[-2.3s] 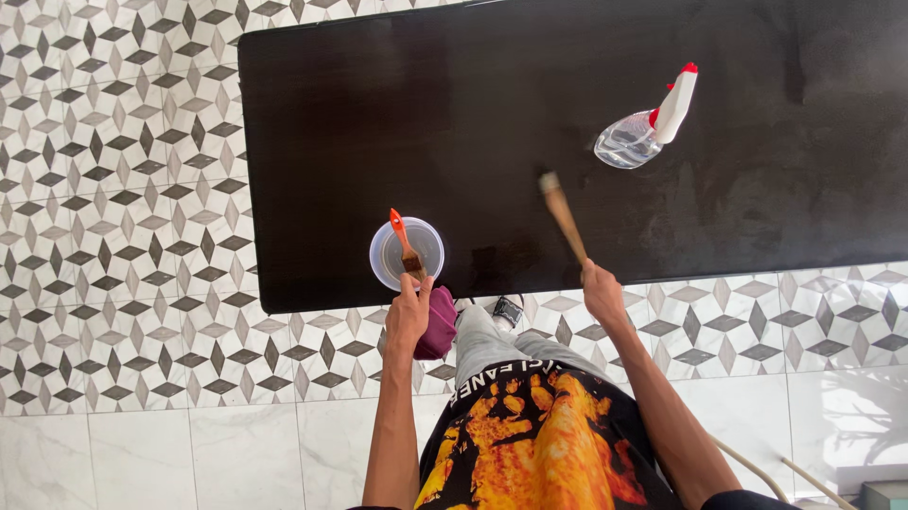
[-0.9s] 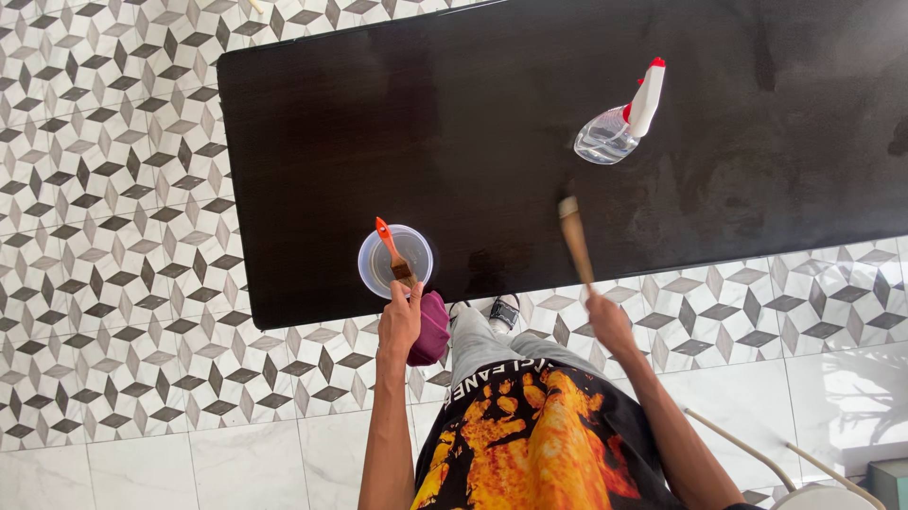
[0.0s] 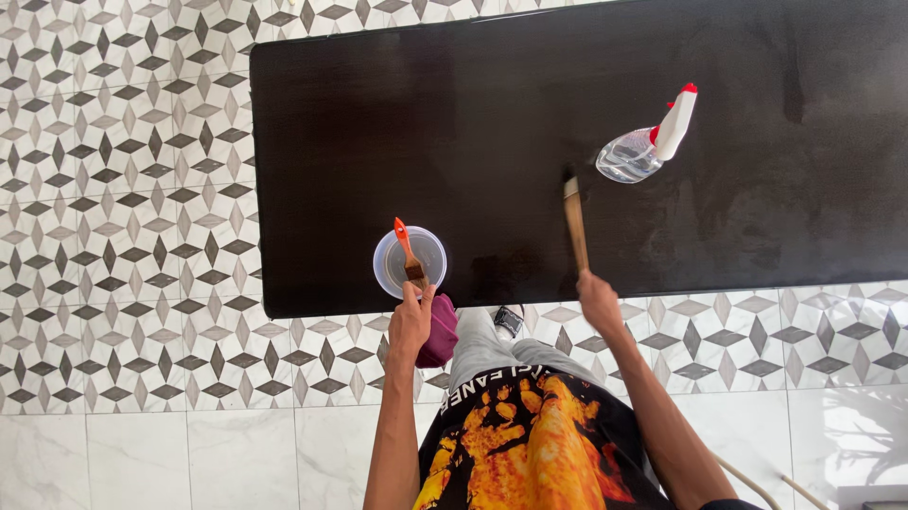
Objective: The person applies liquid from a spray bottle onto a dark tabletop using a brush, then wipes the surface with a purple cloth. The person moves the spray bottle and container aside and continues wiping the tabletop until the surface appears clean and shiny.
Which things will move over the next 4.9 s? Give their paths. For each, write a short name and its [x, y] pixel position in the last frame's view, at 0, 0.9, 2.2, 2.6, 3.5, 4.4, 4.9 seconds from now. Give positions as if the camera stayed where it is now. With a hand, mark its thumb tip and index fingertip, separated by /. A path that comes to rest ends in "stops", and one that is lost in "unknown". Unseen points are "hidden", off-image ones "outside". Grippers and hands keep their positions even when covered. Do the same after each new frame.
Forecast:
long wooden-handled brush: [576, 227] [585, 203] [546, 121] [493, 147] [461, 116] [480, 104] [470, 158]
small orange-handled paintbrush: [409, 252] [426, 240] [408, 224] [403, 227] [406, 239] [417, 235] [426, 230]
round clear plastic container: [410, 262] [424, 248] [406, 234] [402, 237] [405, 249] [416, 245] [423, 239]
purple cloth: [438, 331] [430, 319] [437, 305] [438, 311] [448, 305] [450, 307] [442, 305]
left hand: [430, 286]/[417, 293] [435, 278]/[420, 282] [415, 260]/[421, 263] [414, 264]/[418, 267] [419, 269]/[415, 278] [429, 267]/[425, 275] [432, 264]/[427, 268]
right hand: [583, 268]/[579, 287] [584, 247]/[576, 270] [559, 156]/[552, 185] [531, 167]/[535, 192] [476, 147]/[482, 178] [492, 140]/[497, 174] [509, 174]/[519, 198]

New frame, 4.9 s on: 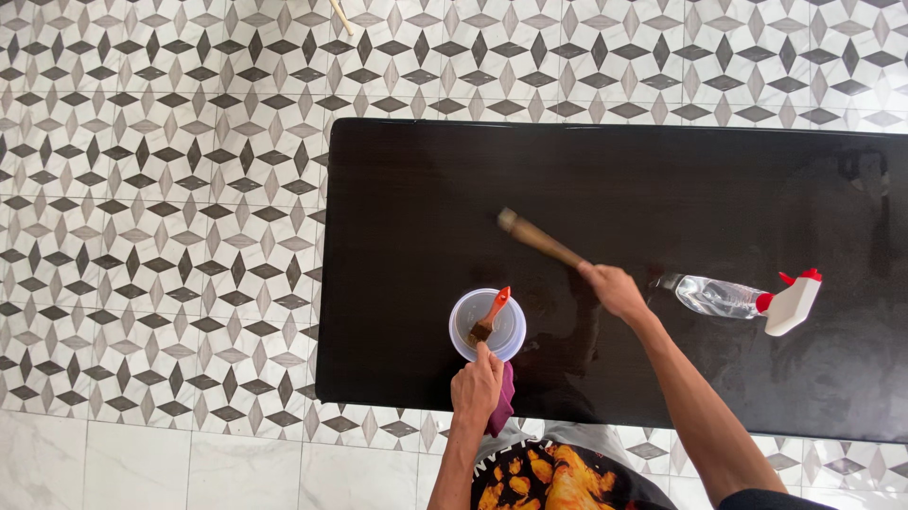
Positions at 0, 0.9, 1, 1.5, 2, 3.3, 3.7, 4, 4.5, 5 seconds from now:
long wooden-handled brush: [542, 242] [541, 204] [535, 231] [610, 235] [656, 316] [636, 444] [613, 380] [644, 329] [615, 325] [634, 367]
small orange-handled paintbrush: [491, 315] [491, 319] [493, 320] [494, 320] [530, 349] [550, 391] [548, 391] [545, 385] [562, 370] [581, 360]
round clear plastic container: [487, 324] [488, 328] [488, 328] [490, 331] [524, 360] [544, 400] [541, 398] [539, 393] [557, 379] [575, 368]
purple cloth: [501, 399] [499, 402] [499, 403] [489, 399] [493, 397] [506, 385] [511, 392] stops
right hand: [583, 267]/[588, 292] [575, 224]/[586, 253] [579, 238]/[587, 258] [614, 269]/[604, 297] [629, 338]/[613, 361] [644, 393]/[656, 408] [629, 349]/[639, 365] [636, 325]/[640, 351] [602, 316]/[610, 340] [625, 361]/[628, 377]

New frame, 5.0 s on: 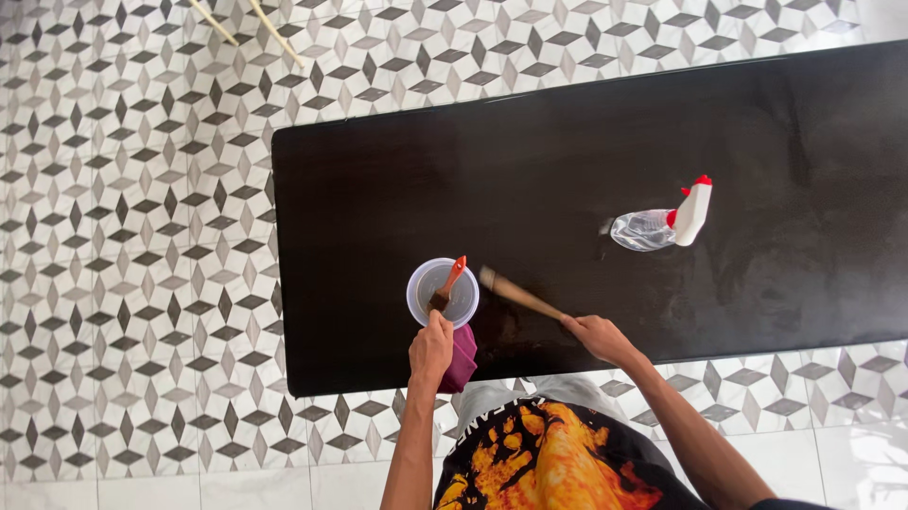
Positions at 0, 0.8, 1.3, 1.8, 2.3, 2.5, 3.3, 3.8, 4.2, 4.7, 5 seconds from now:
long wooden-handled brush: [526, 299] [559, 265] [471, 332] [392, 340] stops
small orange-handled paintbrush: [447, 285] [462, 293] [409, 304] stops
round clear plastic container: [443, 293] [443, 326] [450, 336] [450, 336] [450, 336] [450, 336] [450, 336] [450, 336] [409, 313] [400, 310] [398, 305]
purple cloth: [460, 358] [458, 369] [453, 379] [406, 368] [546, 353] [553, 345] [506, 326] [507, 336] [510, 324] [515, 347] [599, 325]
left hand: [446, 318]/[440, 324] [456, 325]/[449, 325] [442, 341]/[431, 335] [362, 342]/[367, 338] [557, 364]/[530, 311] [561, 378]/[536, 317] [469, 350]/[460, 339] [446, 356]/[435, 348] [423, 320]/[424, 315] [406, 337]/[397, 332] [426, 364]/[414, 361]
right hand: [567, 320]/[577, 336] [591, 315]/[592, 347] [490, 373]/[490, 385] [513, 354]/[513, 349] [553, 341]/[557, 332] [562, 326]/[563, 326] [537, 365]/[531, 334] [518, 360]/[506, 317] [508, 352]/[501, 313] [523, 377]/[515, 343] [600, 351]/[613, 319]

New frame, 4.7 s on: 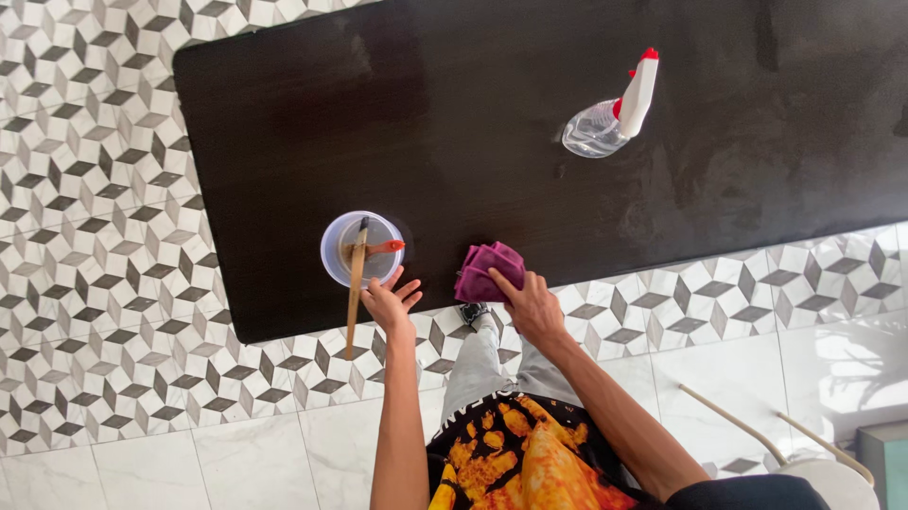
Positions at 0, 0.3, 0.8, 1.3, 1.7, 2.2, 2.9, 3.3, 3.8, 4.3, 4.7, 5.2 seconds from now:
round clear plastic container: [362, 249] [365, 246] [365, 246] [365, 246] [365, 246] [365, 246] [368, 243] [362, 241] [544, 198] [620, 206] [620, 217] [620, 217]
purple cloth: [490, 273] [573, 241] [479, 227] [525, 237] [470, 195] [498, 234] [458, 252] [459, 269] [451, 270] [460, 272] [468, 270] [500, 226]
left hand: [375, 277]/[367, 274] [403, 303]/[392, 302] [415, 268]/[405, 315] [430, 267]/[415, 311] [431, 267]/[417, 303] [431, 269]/[420, 309] [398, 266]/[401, 273] [385, 265]/[375, 252] [522, 232]/[513, 209] [589, 232]/[573, 201] [567, 233]/[550, 221] [387, 322]/[386, 310]
right hand: [501, 303]/[489, 270] [576, 266]/[587, 232] [466, 262]/[483, 223] [530, 266]/[535, 231] [461, 228]/[470, 188] [509, 262]/[504, 230] [463, 288]/[461, 245] [462, 305]/[458, 264] [466, 308]/[461, 269] [466, 312]/[461, 268] [478, 306]/[477, 269] [484, 251]/[503, 214]

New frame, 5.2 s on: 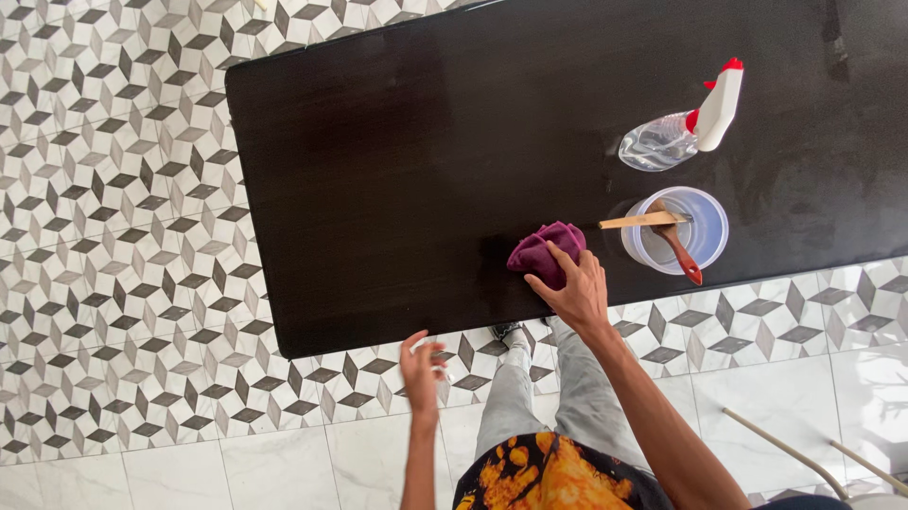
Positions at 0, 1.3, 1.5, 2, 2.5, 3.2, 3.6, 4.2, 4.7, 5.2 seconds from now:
round clear plastic container: [677, 229] [677, 229] [677, 229] [702, 232] [700, 213] stops
purple cloth: [548, 254] [520, 254] [522, 251] [519, 258] [521, 258] [570, 271] [566, 221] [517, 284] [519, 217] [439, 238]
left hand: [429, 345]/[427, 333] [499, 290]/[491, 275] [518, 305]/[511, 285] [514, 309]/[507, 291] [511, 307]/[505, 283] [527, 319]/[538, 277] [547, 274]/[542, 218] [513, 346]/[494, 301] [509, 258]/[495, 214] [441, 286]/[414, 245]
right hand: [530, 279]/[551, 242] [590, 301]/[594, 299] [637, 313]/[636, 312] [685, 261]/[684, 263] [593, 284]/[603, 271] [545, 294]/[558, 261] [540, 231]/[547, 196] [495, 318]/[498, 281] [496, 233]/[502, 199] [416, 261]/[411, 225]

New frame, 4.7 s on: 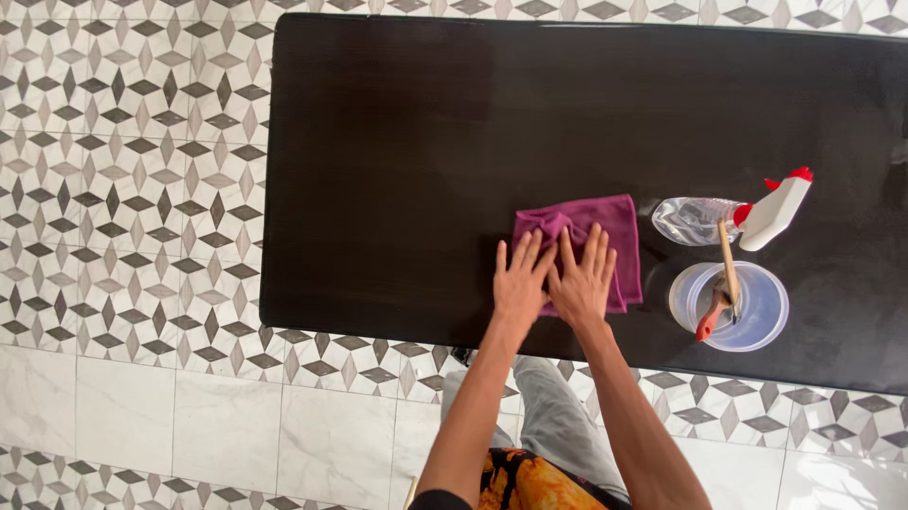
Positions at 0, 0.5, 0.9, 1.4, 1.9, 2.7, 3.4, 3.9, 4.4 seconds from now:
purple cloth: [576, 254] [488, 252] [533, 311] [630, 278] [525, 259] [647, 306] [516, 293] [567, 325] [505, 247]
left hand: [552, 290]/[552, 244] [474, 299]/[459, 252] [508, 377]/[504, 323] [586, 316]/[603, 270] [498, 312]/[495, 263] [604, 316]/[627, 292] [473, 334]/[483, 294] [542, 367]/[543, 312] [484, 288]/[483, 225]
right hand: [547, 264]/[564, 230] [458, 270]/[463, 231] [502, 344]/[513, 307] [596, 289]/[622, 256] [492, 281]/[503, 244] [616, 328]/[642, 294] [492, 327]/[497, 287] [555, 357]/[566, 326] [478, 274]/[499, 237]

